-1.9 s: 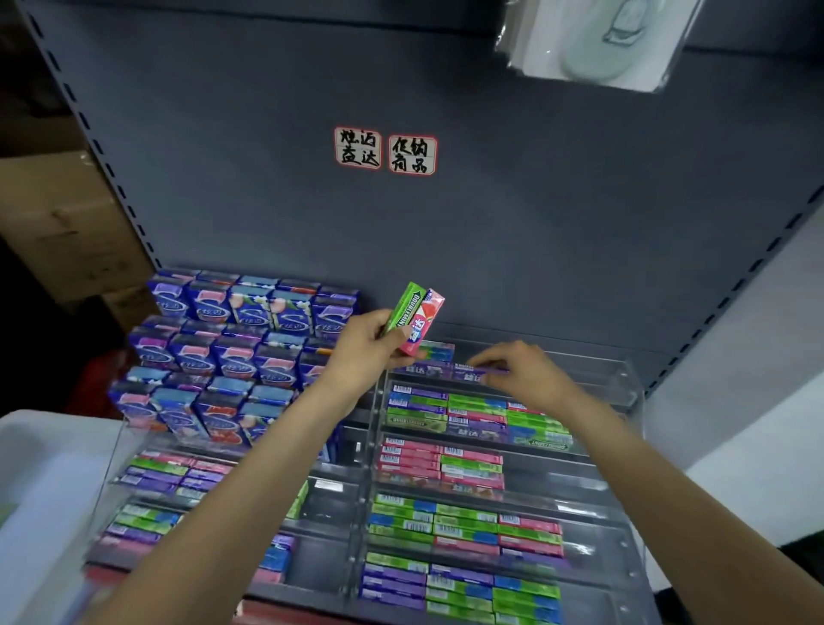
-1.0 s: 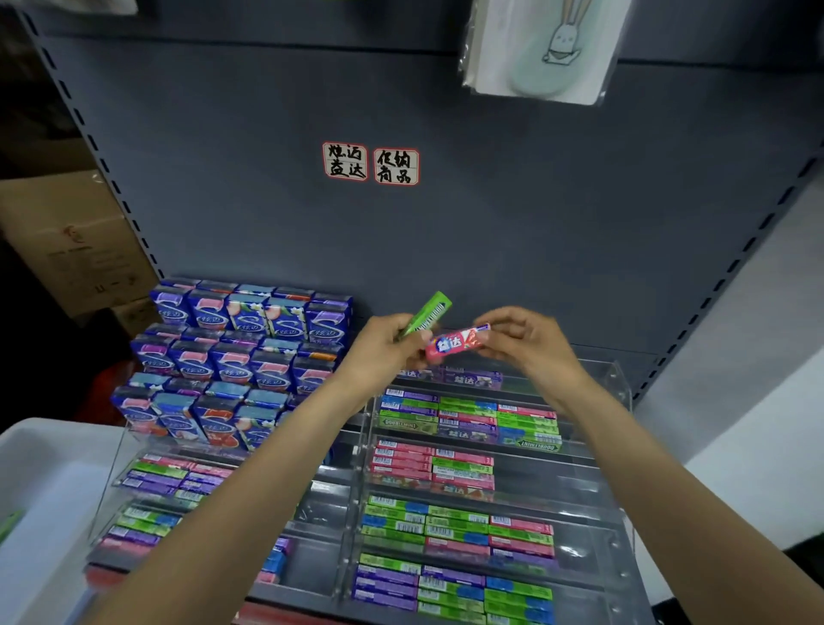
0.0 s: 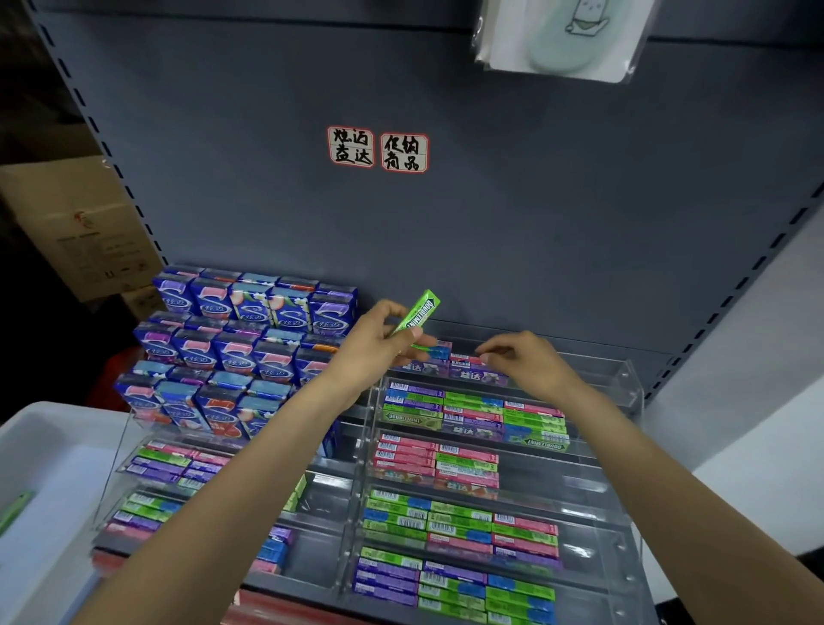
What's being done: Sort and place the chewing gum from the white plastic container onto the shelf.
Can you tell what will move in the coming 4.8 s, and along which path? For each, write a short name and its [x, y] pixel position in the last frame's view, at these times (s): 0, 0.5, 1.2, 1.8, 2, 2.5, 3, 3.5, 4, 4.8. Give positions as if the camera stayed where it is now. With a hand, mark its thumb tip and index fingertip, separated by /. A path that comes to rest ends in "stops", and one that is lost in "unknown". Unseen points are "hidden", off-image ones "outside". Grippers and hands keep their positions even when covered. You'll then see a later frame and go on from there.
green Doublemint gum pack: [417, 314] [472, 323] [487, 340] [468, 355] [467, 354] [466, 354] hidden hidden hidden hidden
green Doublemint gum pack: hidden hidden hidden hidden hidden hidden [11, 514] [11, 514] [11, 514] [54, 531]
left hand: [419, 324]/[417, 317] [460, 334]/[460, 317] [431, 367]/[434, 334] [427, 371]/[438, 340] [422, 360]/[429, 338] [418, 357]/[428, 336] [383, 345]/[388, 327] outside outside outside
right hand: [482, 356]/[473, 354] [502, 323]/[499, 316] [493, 339]/[491, 327] [480, 357]/[475, 348] [474, 354]/[475, 344] [470, 365]/[471, 339] [435, 350]/[436, 332] [36, 454]/[32, 444] outside [68, 532]/[49, 518]

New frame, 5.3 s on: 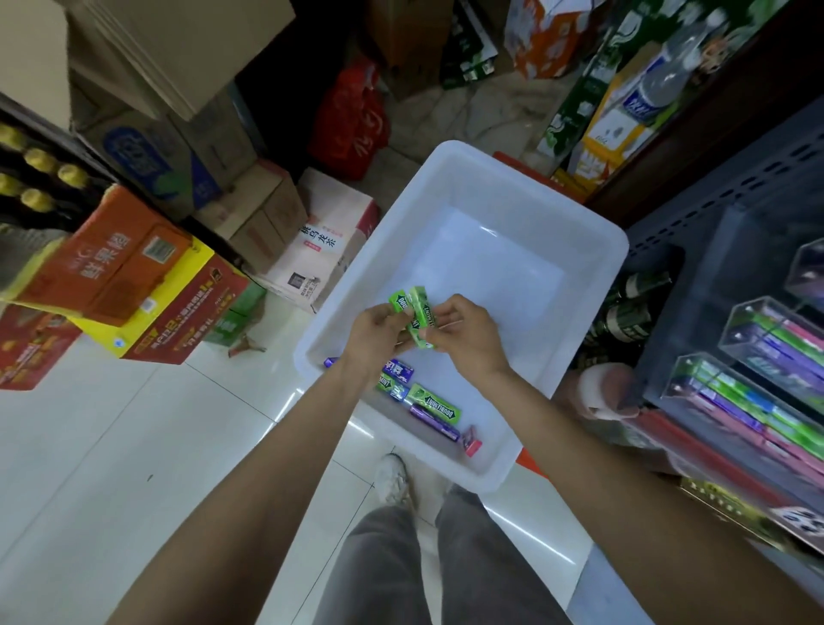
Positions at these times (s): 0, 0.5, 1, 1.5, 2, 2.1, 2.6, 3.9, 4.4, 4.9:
green Doublemint gum pack: [402, 307] [369, 327] [369, 325] [375, 329] [382, 329] [382, 331] [524, 274] outside outside outside
green Doublemint gum pack: [421, 316] [392, 351] [392, 348] [397, 353] [404, 355] [405, 356] [541, 281] hidden hidden hidden
green Doublemint gum pack: [434, 403] [433, 404] [438, 379] [441, 357] [441, 362] [442, 355] [601, 319] outside outside outside
purple gum pack: [434, 423] [434, 423] [437, 397] [436, 366] [434, 369] [438, 373] [585, 307] outside outside outside
left hand: [414, 310]/[420, 315] [390, 326]/[385, 335] [390, 325]/[387, 333] [395, 327]/[395, 335] [400, 328]/[401, 337] [401, 329]/[401, 338] [564, 273]/[564, 268] outside outside outside
right hand: [417, 334]/[431, 324] [414, 405]/[420, 373] [428, 380]/[441, 362] [438, 375]/[454, 348] [439, 374]/[446, 360] [437, 364]/[444, 359] [572, 296]/[588, 298] outside outside outside

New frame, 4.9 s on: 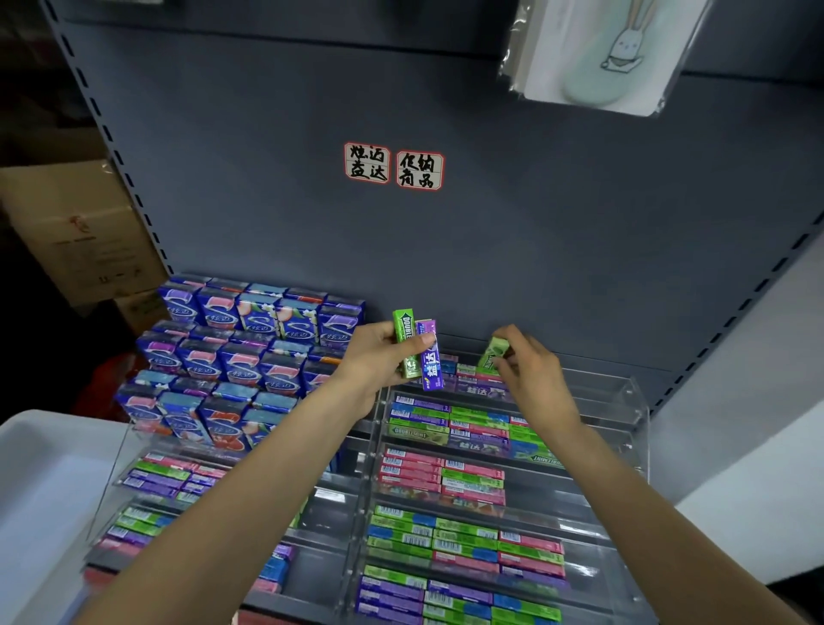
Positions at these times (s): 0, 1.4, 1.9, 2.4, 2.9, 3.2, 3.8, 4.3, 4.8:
green Doublemint gum pack: [407, 340] [484, 362] [495, 366] [496, 365] [501, 362] [511, 361] [513, 350] [519, 358] [544, 365]
green Doublemint gum pack: hidden [484, 366] [488, 364] [486, 364] [491, 364] [500, 364] [567, 363] [539, 385] [540, 386]
green Doublemint gum pack: [492, 356] hidden [506, 369] stops
purple gum pack: [429, 354] [500, 362] [568, 367] [535, 393] [541, 395] stops
left hand: [433, 335]/[429, 334] [491, 351]/[487, 344] [485, 351]/[482, 347] [483, 351]/[481, 347] [489, 351]/[485, 346] [498, 351]/[494, 346] [489, 338]/[494, 339] [493, 348]/[485, 326] [506, 360]/[507, 340]
right hand: [498, 359]/[493, 339] [493, 374]/[497, 356] [563, 361]/[584, 352] [545, 386]/[536, 387] [532, 400]/[526, 380] [528, 363]/[522, 343] [585, 355]/[579, 341] [555, 380]/[550, 383] [551, 375]/[545, 377]

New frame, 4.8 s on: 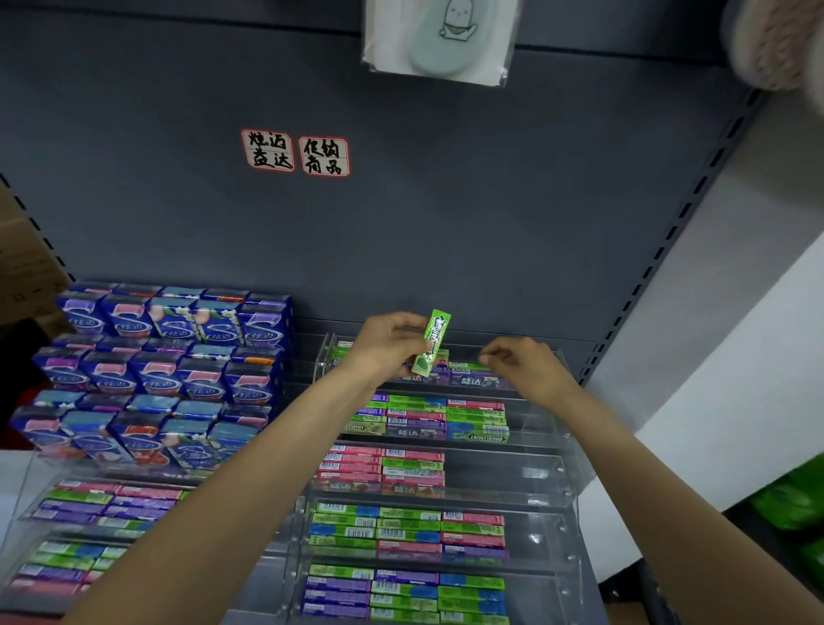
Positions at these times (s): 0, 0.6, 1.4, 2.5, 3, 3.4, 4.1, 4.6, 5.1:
green Doublemint gum pack: [431, 341] [493, 339] [474, 352] [462, 358] [466, 363] [466, 363] hidden hidden hidden
left hand: [433, 344]/[434, 324] [430, 367]/[427, 340] [421, 366]/[425, 342] [420, 366]/[421, 343] [418, 365]/[421, 341] [349, 369]/[355, 346] outside outside outside
right hand: [482, 355]/[478, 358] [507, 340]/[508, 332] [496, 357]/[487, 348] [475, 359]/[472, 353] [463, 380]/[463, 347] [403, 364]/[402, 348] outside outside outside

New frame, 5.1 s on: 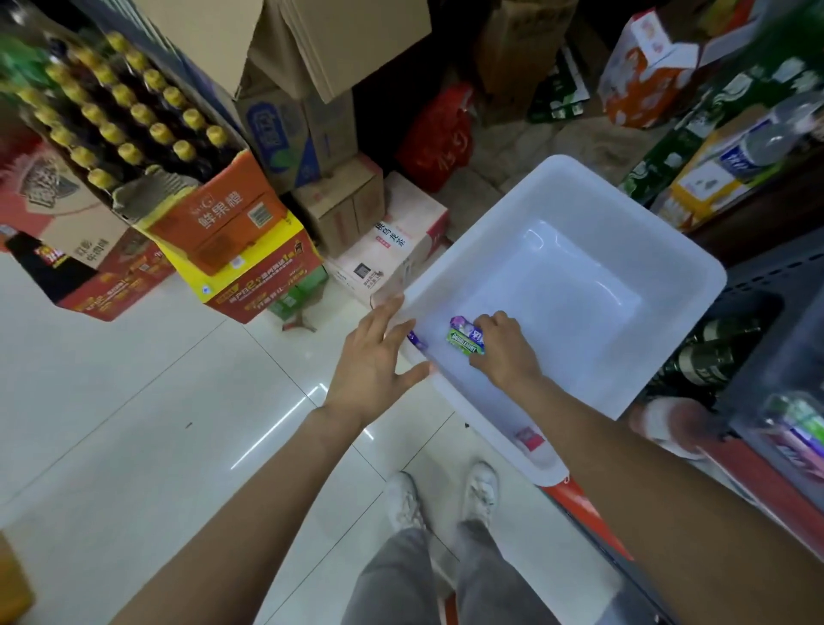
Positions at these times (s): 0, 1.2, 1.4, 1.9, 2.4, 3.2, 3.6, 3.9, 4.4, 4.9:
green and blue gum pack: [463, 343] [353, 341] [357, 345] [426, 331] [443, 363] [458, 417] [509, 401] outside outside outside
purple gum pack: [466, 329] [368, 328] [373, 334] [440, 320] [457, 353] [464, 391] [519, 373] outside outside outside
purple gum pack: [416, 340] [416, 337] [420, 339] [449, 341] [477, 384] [509, 458] [585, 459] outside hidden outside
pink gum pack: [530, 438] [530, 438] [530, 438] [530, 438] [530, 438] [565, 458] [639, 464] outside hidden outside
left hand: [432, 365]/[410, 331] [364, 312]/[377, 317] [365, 322]/[376, 326] [458, 343]/[450, 341] [473, 380]/[469, 375] [500, 442]/[501, 451] [580, 441]/[569, 434] outside unknown
right hand: [473, 353]/[479, 326] [430, 341]/[411, 329] [418, 342]/[417, 333] [450, 314]/[456, 317] [535, 411]/[510, 402] [564, 475]/[554, 466] [680, 454]/[679, 453] outside unknown

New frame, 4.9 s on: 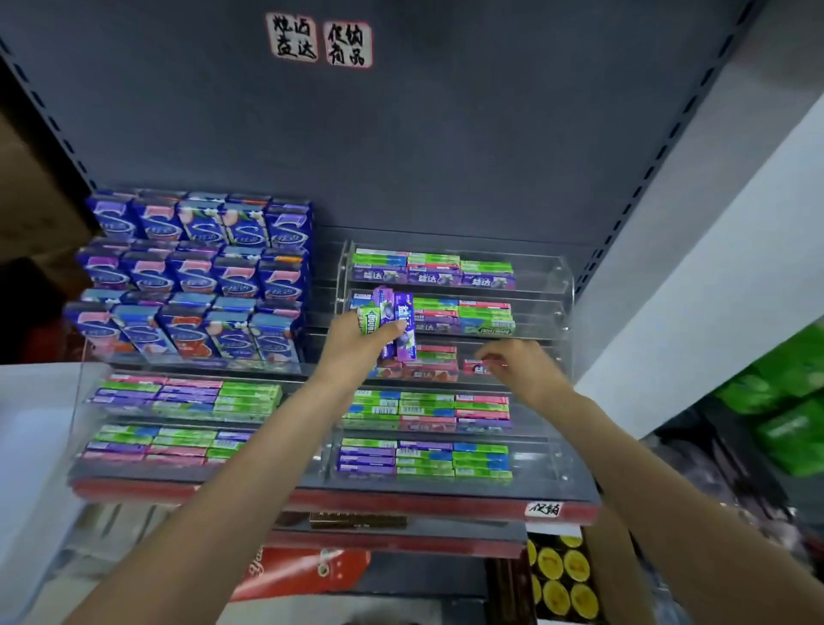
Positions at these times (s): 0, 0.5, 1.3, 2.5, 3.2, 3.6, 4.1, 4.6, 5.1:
green and blue gum pack: [368, 322] [389, 338] [411, 343] [422, 339] [432, 338] [438, 342] [449, 336] [474, 345] [525, 334]
purple gum pack: [384, 313] [406, 326] [430, 337] [460, 341] [490, 353] [479, 357] stops
purple gum pack: [404, 326] [425, 339] [505, 328] [483, 364] stops
left hand: [406, 319]/[402, 324] [421, 332]/[413, 344] [439, 331]/[443, 331] [454, 339]/[454, 336] [443, 315]/[441, 322] [438, 325]/[433, 313] [432, 323]/[432, 316] [465, 330]/[459, 319] [468, 372]/[472, 341]
right hand: [488, 361]/[473, 355] [486, 365]/[471, 356] [507, 324]/[505, 319] [489, 335]/[481, 336] [504, 353]/[499, 347] [505, 357]/[485, 345] [499, 351]/[487, 342] [481, 346]/[473, 324] [525, 336]/[536, 323]

